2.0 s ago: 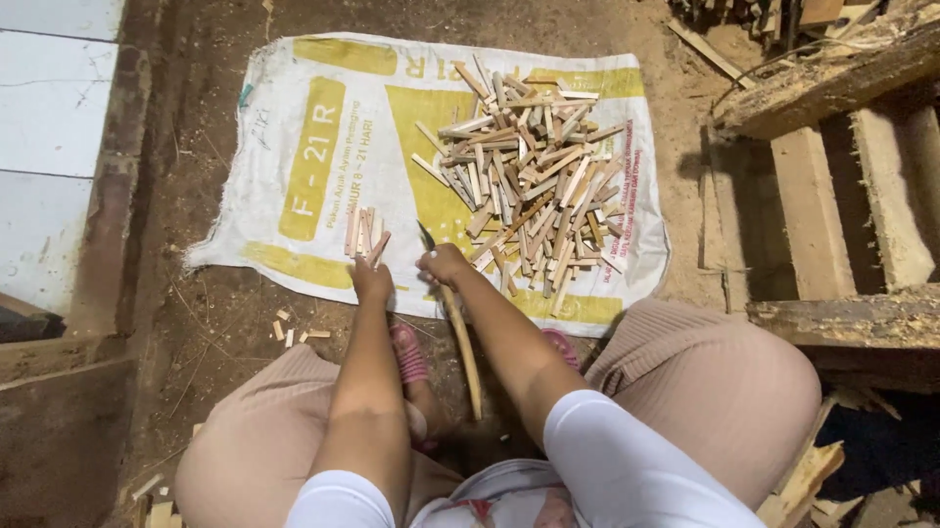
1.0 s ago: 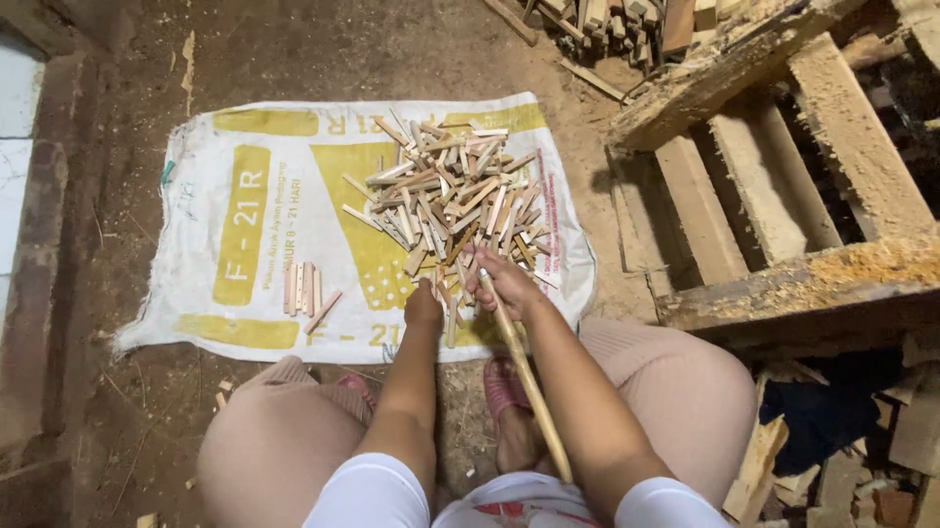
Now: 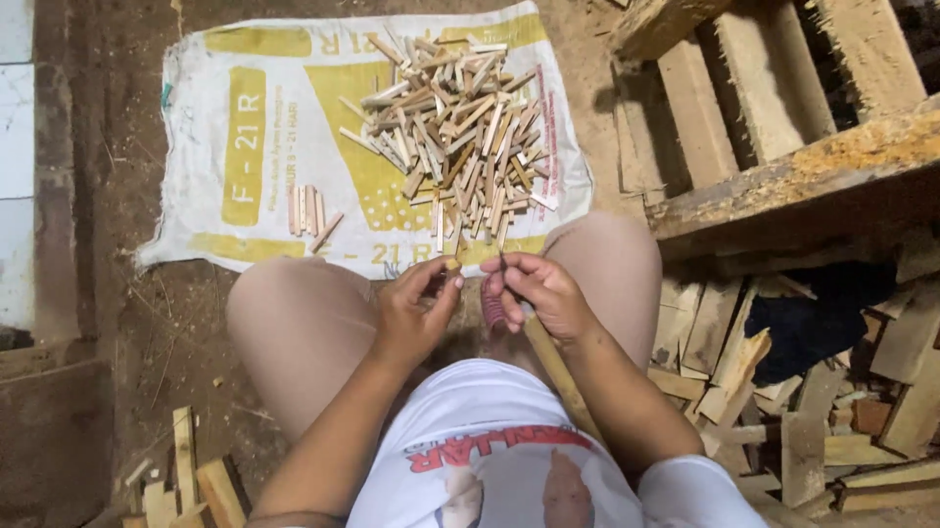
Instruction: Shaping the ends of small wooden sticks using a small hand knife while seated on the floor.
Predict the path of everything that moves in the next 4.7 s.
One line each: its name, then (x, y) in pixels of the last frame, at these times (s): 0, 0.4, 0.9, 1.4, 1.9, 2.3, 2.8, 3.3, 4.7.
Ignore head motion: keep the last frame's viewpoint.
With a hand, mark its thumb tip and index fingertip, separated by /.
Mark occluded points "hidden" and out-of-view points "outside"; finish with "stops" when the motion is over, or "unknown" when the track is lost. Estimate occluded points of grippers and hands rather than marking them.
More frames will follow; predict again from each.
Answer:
knife with long wooden handle: (540, 343) (525, 359) (523, 361) (524, 360) (523, 359) (526, 350) (520, 353) stops
left hand: (460, 282)/(452, 261) (450, 281)/(446, 262) (451, 285)/(447, 264) (451, 283)/(447, 264) (447, 282)/(444, 260) (449, 277)/(444, 259) (441, 269)/(448, 265) (445, 275)/(441, 274) (444, 268)/(454, 284)
right hand: (513, 271)/(491, 262) (465, 291)/(453, 257) (464, 293)/(452, 259) (465, 290)/(452, 258) (464, 289)/(450, 259) (474, 280)/(455, 256) (473, 281)/(458, 252) (467, 286)/(453, 261) (465, 282)/(452, 256)

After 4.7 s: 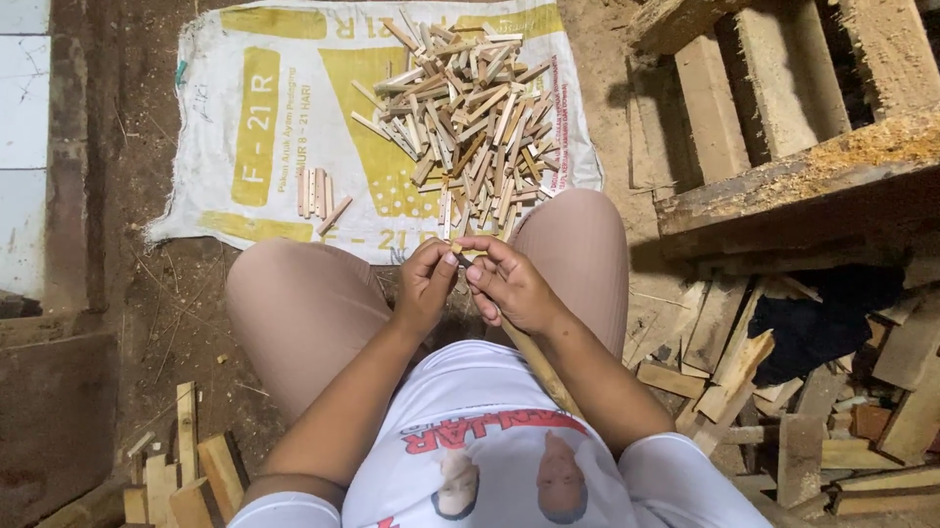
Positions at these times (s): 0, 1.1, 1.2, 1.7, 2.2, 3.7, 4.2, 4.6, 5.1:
knife with long wooden handle: (524, 343) (526, 338) (540, 323) (522, 334) (520, 337) (518, 338) (529, 329) (561, 326) (529, 336)
small tan wooden stick: (454, 252) (451, 250) (453, 259) (450, 247) (449, 251) (448, 251) (457, 245) (494, 263) (468, 245)
left hand: (453, 253)/(462, 270) (451, 249)/(462, 265) (446, 262)/(465, 279) (447, 243)/(462, 258) (451, 249)/(459, 272) (444, 249)/(455, 280) (420, 228)/(425, 215) (474, 290)/(480, 275) (465, 259)/(465, 241)
right hand: (474, 268)/(461, 243) (478, 262)/(463, 239) (504, 241)/(490, 219) (476, 261)/(464, 238) (470, 265)/(459, 243) (473, 268)/(460, 241) (487, 265)/(483, 241) (515, 247)/(519, 219) (484, 265)/(478, 239)

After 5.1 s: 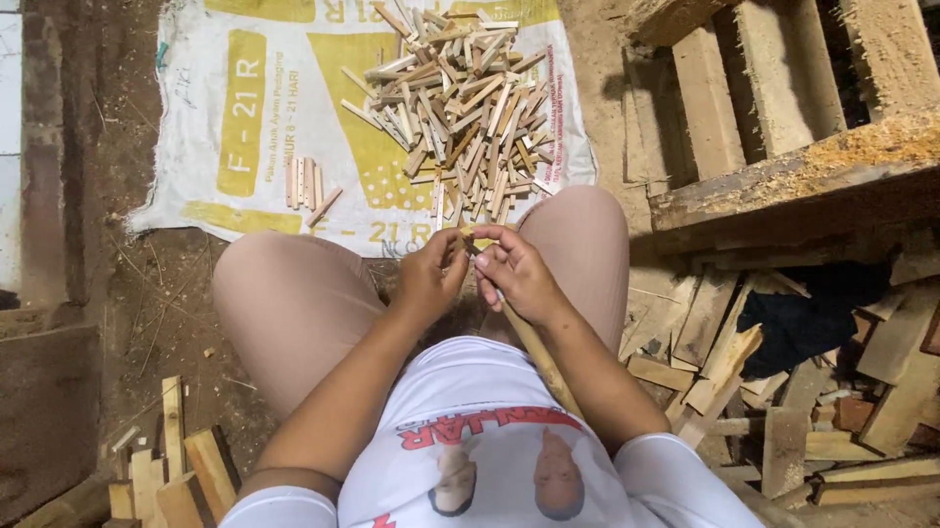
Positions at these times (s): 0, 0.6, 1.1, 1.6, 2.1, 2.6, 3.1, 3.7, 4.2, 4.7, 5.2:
knife with long wooden handle: (526, 331) (526, 329) (526, 328) (551, 320) (523, 334) (533, 323) (517, 329) (520, 333) (519, 334) (524, 326) (531, 326)
small tan wooden stick: (464, 239) (466, 240) (465, 240) (496, 245) (458, 243) stops
left hand: (462, 253)/(462, 235) (468, 257)/(466, 245) (468, 256)/(464, 244) (489, 265)/(482, 254) (460, 245)/(462, 245) (463, 258)/(460, 259) (452, 251)/(450, 255) (456, 247)/(469, 257) (456, 249)/(464, 266) (455, 252)/(460, 248) (444, 245)/(468, 246)
right hand: (481, 260)/(475, 233) (480, 257)/(475, 233) (481, 254)/(472, 232) (520, 229)/(512, 208) (479, 259)/(469, 229) (497, 248)/(483, 228) (472, 260)/(458, 237) (479, 262)/(467, 231) (475, 263)/(463, 232) (485, 257)/(473, 223) (493, 250)/(481, 223)

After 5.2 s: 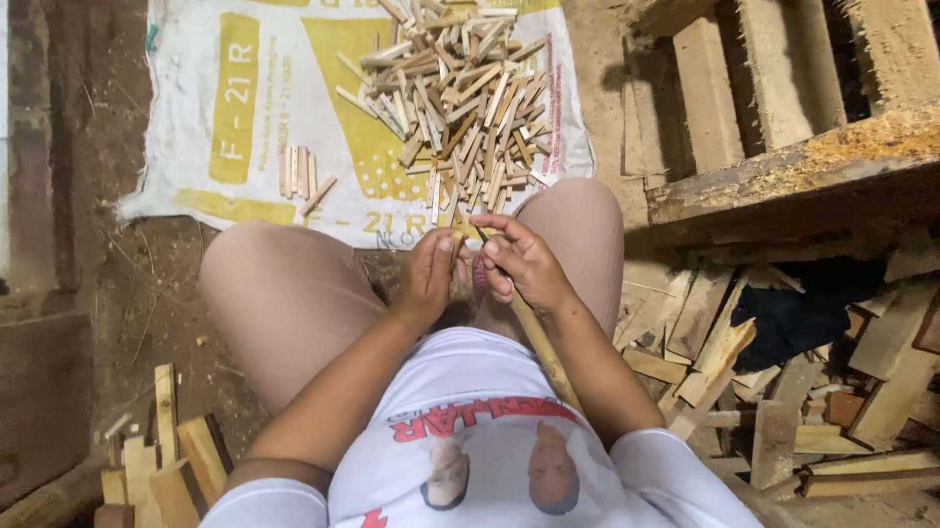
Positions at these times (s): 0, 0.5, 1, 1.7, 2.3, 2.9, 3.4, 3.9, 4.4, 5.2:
knife with long wooden handle: (529, 321) (519, 328) (521, 327) (514, 325) (567, 284) (458, 246) (388, 250) (385, 255) (425, 261) (483, 235)
small tan wooden stick: (455, 242) (459, 243) (455, 240) (453, 238) (441, 253) (393, 200) (353, 218) (310, 203) (252, 189) (252, 189)
small pinkish wooden stick: (319, 197) (319, 197) (319, 197) (319, 197) (319, 197) (319, 197) (319, 197) (319, 197) (296, 174) (303, 195)
small bunch of pale wooden sticks: (298, 172) (298, 172) (298, 172) (298, 172) (298, 172) (298, 172) (298, 172) (298, 172) (279, 169) (279, 169)
left hand: (443, 239)/(466, 240) (457, 243)/(466, 255) (455, 242)/(465, 256) (446, 234)/(460, 254) (445, 245)/(444, 221) (395, 207)/(390, 202) (349, 231)/(345, 227) (321, 215)/(321, 218) (282, 182)/(291, 193) (419, 188)/(408, 170)
right hand: (492, 245)/(480, 217) (476, 259)/(466, 229) (479, 255)/(465, 231) (474, 254)/(462, 224) (561, 172)/(539, 167) (396, 169)/(407, 176) (356, 197)/(365, 198) (350, 211)/(355, 213) (390, 207)/(397, 209) (456, 138)/(454, 135)

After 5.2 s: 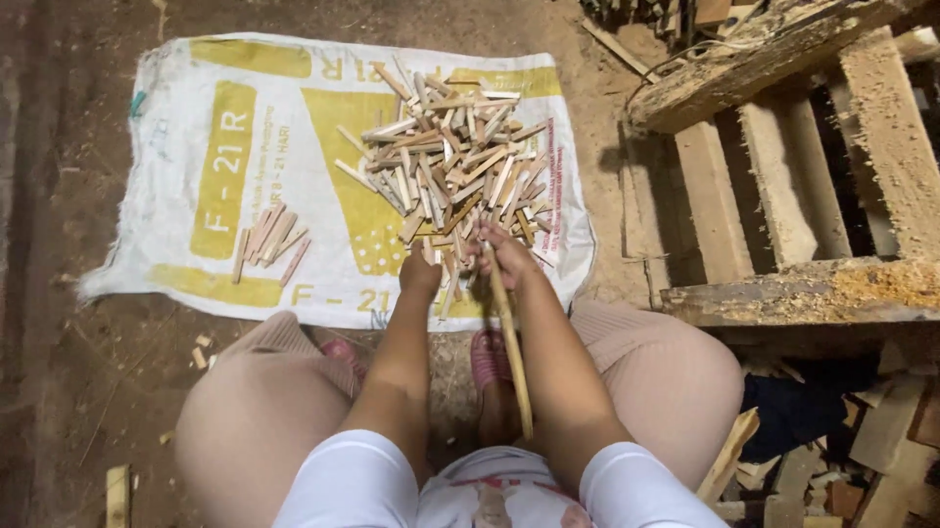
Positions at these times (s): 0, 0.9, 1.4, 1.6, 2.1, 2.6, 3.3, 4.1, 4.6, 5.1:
knife with long wooden handle: (508, 326) (565, 478) (577, 506) (578, 507) (588, 496) (579, 513) (572, 488) (578, 503) (580, 492) (580, 495)
small wooden stick with orange end: (429, 254) (477, 390) (495, 403) (496, 404) (488, 390) (488, 386) (488, 393) (501, 400) (499, 395) (502, 391)
left hand: (435, 266)/(422, 245) (489, 410)/(474, 378) (496, 416)/(494, 396) (494, 416)/(496, 395) (488, 403)/(499, 378) (489, 399)/(484, 387) (489, 404)/(483, 395) (506, 405)/(509, 410) (502, 402)/(504, 395) (494, 397)/(509, 392)
right hand: (482, 226)/(478, 219) (521, 414)/(501, 375) (515, 427)/(502, 381) (514, 425)/(502, 385) (545, 408)/(525, 365) (521, 429)/(504, 389) (522, 404)/(502, 372) (523, 419)/(507, 381) (534, 408)/(516, 369) (534, 412)/(515, 370)

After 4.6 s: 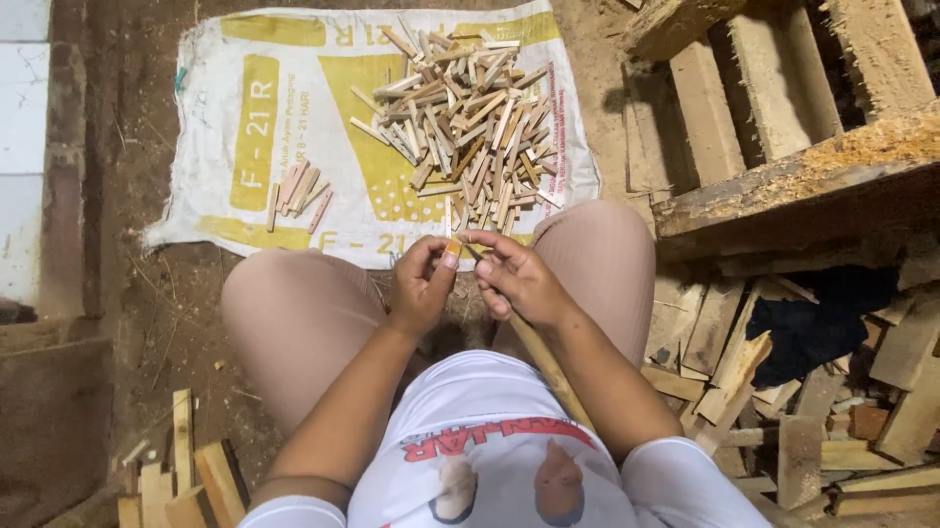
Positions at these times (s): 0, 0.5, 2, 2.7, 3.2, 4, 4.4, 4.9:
knife with long wooden handle: (529, 337) (526, 336) (527, 332) (525, 336) (532, 328) (565, 313) (546, 327) (531, 337)
small wooden stick with orange end: (451, 251) (452, 246) (448, 246) (456, 249) (446, 246) (475, 239) (482, 287) (467, 245)
left hand: (452, 254)/(458, 255) (443, 247)/(462, 251) (439, 249)/(452, 247) (449, 249)/(458, 251) (435, 247)/(449, 244) (447, 248)/(434, 217) (475, 270)/(474, 245) (464, 260)/(460, 239)
right hand: (484, 264)/(469, 234) (482, 263)/(466, 231) (486, 260)/(474, 230) (479, 264)/(466, 239) (487, 254)/(476, 231) (521, 237)/(526, 199) (495, 244)/(491, 213) (480, 261)/(474, 232)

